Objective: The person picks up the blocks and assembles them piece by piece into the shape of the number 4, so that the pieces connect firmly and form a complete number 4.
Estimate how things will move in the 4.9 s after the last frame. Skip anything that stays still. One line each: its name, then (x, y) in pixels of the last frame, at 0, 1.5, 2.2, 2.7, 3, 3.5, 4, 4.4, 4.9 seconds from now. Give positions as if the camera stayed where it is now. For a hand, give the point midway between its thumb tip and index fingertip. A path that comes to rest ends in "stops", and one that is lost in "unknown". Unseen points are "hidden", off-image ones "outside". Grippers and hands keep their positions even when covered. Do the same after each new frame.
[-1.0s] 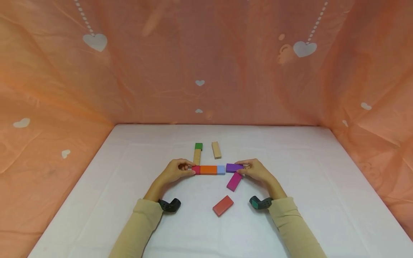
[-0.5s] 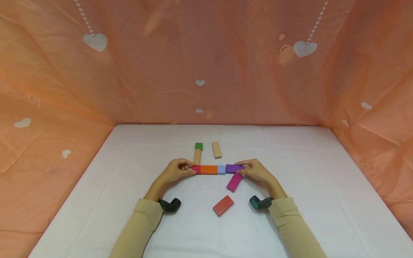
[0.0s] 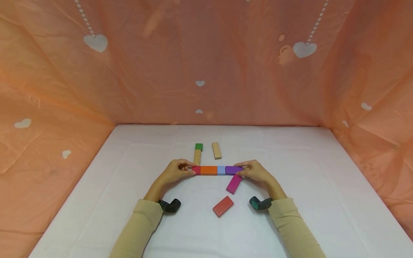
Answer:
right hand: (233, 171) (234, 169) (232, 162) (229, 159) (226, 157) (222, 154) (217, 150) stops

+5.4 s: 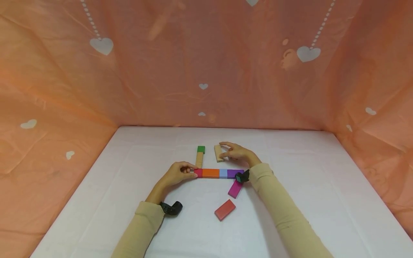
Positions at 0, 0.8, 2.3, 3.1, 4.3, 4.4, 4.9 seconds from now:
right hand: (217, 150) (218, 151) (220, 156) (221, 157) stops

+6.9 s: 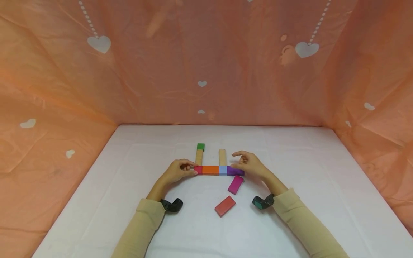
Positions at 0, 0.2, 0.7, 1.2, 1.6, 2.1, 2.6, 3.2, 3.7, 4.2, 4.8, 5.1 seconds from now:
right hand: (230, 161) (231, 164) (233, 175) (235, 180) (235, 184) (235, 185) (234, 185) (232, 185) stops

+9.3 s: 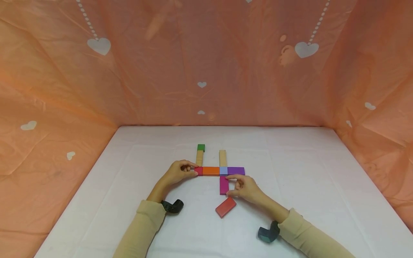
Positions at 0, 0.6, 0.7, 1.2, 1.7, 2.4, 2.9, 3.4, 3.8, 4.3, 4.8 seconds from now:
left hand: (195, 171) (195, 171) (195, 171) (195, 172) (195, 170) (203, 177) (214, 195) (220, 204) (223, 205) stops
right hand: (224, 187) (224, 186) (224, 186) (224, 185) (230, 178) (239, 170) stops

